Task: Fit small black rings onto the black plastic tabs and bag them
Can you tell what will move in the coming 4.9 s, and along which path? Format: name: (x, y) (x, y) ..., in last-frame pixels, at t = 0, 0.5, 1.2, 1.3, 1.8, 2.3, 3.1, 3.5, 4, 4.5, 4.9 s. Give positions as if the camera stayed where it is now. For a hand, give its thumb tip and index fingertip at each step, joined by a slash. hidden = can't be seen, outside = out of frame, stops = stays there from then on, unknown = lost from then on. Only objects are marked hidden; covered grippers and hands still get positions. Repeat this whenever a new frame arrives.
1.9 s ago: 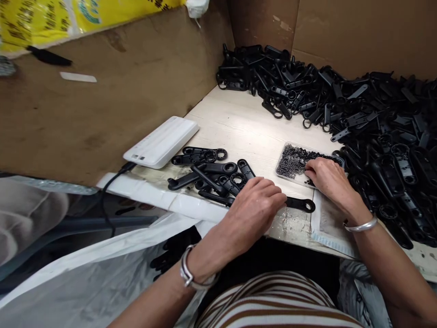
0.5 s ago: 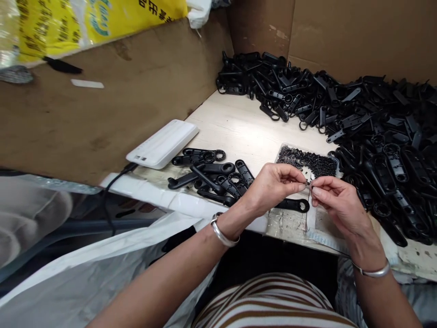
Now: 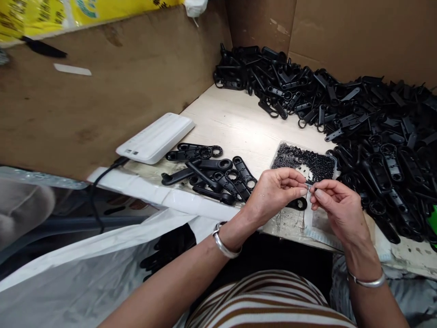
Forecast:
black plastic tab with ring end: (294, 203) (294, 203) (294, 203) (294, 203) (294, 203) (291, 202) (305, 202) (306, 201) (306, 201) (298, 204) (305, 205)
tiny black pin: (311, 189) (312, 190) (310, 191) (310, 191) (310, 194) (313, 202) hidden hidden hidden hidden hidden
left hand: (310, 192)/(305, 184) (313, 195)/(308, 185) (309, 197)/(308, 189) (310, 197)/(308, 190) (306, 195)/(310, 195) (279, 207)/(285, 205) (291, 203)/(297, 211) (294, 203)/(299, 213) (298, 203)/(300, 213) (288, 213)/(295, 208) (292, 201)/(300, 206)
right hand: (314, 192)/(315, 188) (315, 195)/(317, 190) (311, 196)/(311, 192) (311, 196)/(311, 192) (313, 195)/(307, 195) (317, 204)/(314, 207) (314, 213)/(309, 215) (313, 212)/(307, 215) (311, 212)/(307, 216) (313, 212)/(309, 214) (314, 212)/(311, 215)

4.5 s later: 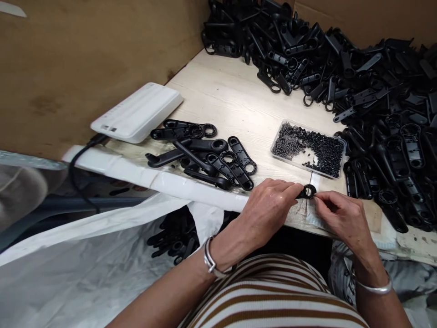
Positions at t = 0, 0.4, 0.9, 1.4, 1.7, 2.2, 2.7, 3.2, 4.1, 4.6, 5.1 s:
black plastic tab with ring end: (302, 191) (310, 193) (313, 190) (313, 189) (313, 189) (302, 194) (301, 194) stops
left hand: (291, 200)/(298, 195) (295, 188)/(304, 193) (300, 190)/(305, 197) (303, 188)/(306, 198) (300, 188)/(304, 198) (288, 199)/(295, 195) (288, 199)/(294, 197) (286, 198)/(295, 197) (287, 196)/(294, 199) (288, 196)/(295, 201) (288, 197)/(295, 203)
right hand: (318, 199)/(313, 202) (319, 200)/(315, 203) (316, 200)/(312, 204) (314, 198)/(312, 202) (314, 198)/(311, 203) (320, 201)/(316, 204) (313, 199)/(308, 202) (308, 198)/(308, 210) stops

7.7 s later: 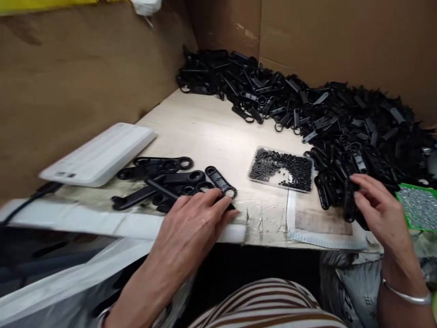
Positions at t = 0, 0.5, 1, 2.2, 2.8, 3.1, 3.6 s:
black plastic tab with ring end: (224, 201) (221, 199) (282, 218) (285, 218) (285, 216) (284, 218) (281, 216)
left hand: (232, 207)/(227, 210) (228, 213)/(228, 209) (255, 234)/(281, 227) (270, 228)/(283, 222) (268, 224)/(281, 225) (274, 232)/(282, 226) (258, 170)/(264, 178)
right hand: (355, 192)/(347, 179) (396, 149)/(385, 140) (358, 195)/(351, 183) (298, 219)/(287, 222) (299, 217)/(288, 221) (292, 178)/(288, 182) (290, 173)/(287, 178)

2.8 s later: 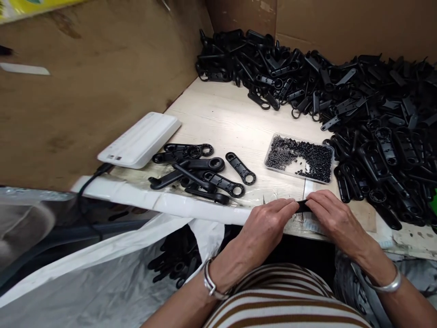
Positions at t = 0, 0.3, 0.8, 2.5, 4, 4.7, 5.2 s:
tiny black pin: hidden hidden hidden (320, 175) (309, 185) (319, 206) hidden
left hand: (284, 212)/(297, 214) (290, 220)/(298, 215) (275, 157)/(281, 166) unknown
right hand: (316, 208)/(305, 211) (310, 167)/(306, 171) (308, 162)/(304, 167) (318, 179)/(315, 177) (313, 187)/(307, 190) (322, 207)/(319, 210) (314, 210)/(309, 215)

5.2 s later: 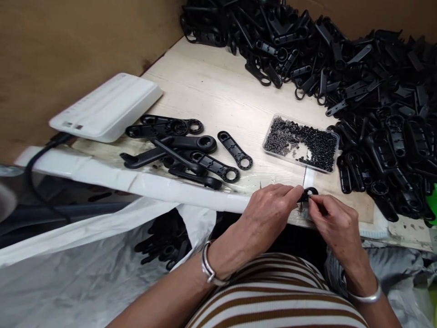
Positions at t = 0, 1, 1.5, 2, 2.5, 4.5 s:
left hand: (287, 202)/(299, 197) (290, 202)/(299, 200) (289, 202)/(301, 196) (289, 202)/(292, 212) (284, 203)/(297, 210) unknown
right hand: (314, 200)/(309, 205) (309, 196)/(308, 206) (315, 202)/(311, 210) (322, 208)/(307, 211) (322, 200)/(318, 202) unknown

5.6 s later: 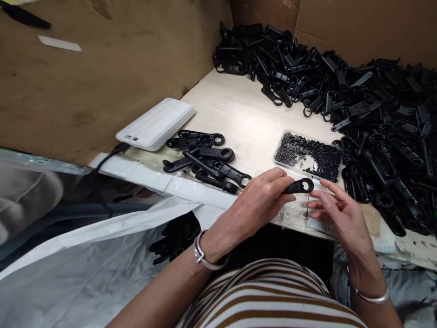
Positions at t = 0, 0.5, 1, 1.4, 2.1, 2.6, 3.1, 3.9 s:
black plastic tab with ring end: (296, 187) (303, 193) (297, 198) (292, 197) stops
tiny black pin: hidden hidden hidden hidden hidden hidden (323, 178) (312, 181)
left hand: (290, 195)/(293, 190) (304, 200)/(298, 199) (290, 204)/(292, 201) (279, 161)/(279, 170) (296, 153)/(300, 163) (287, 172)/(288, 169) (314, 177)/(304, 174) (318, 183)/(308, 182)
right hand: (321, 194)/(318, 181) (316, 192)/(314, 181) (323, 190)/(321, 185) (311, 166)/(310, 171) (315, 168)/(314, 174) (311, 164)/(309, 174) (323, 176)/(320, 177) (314, 182)/(312, 185)

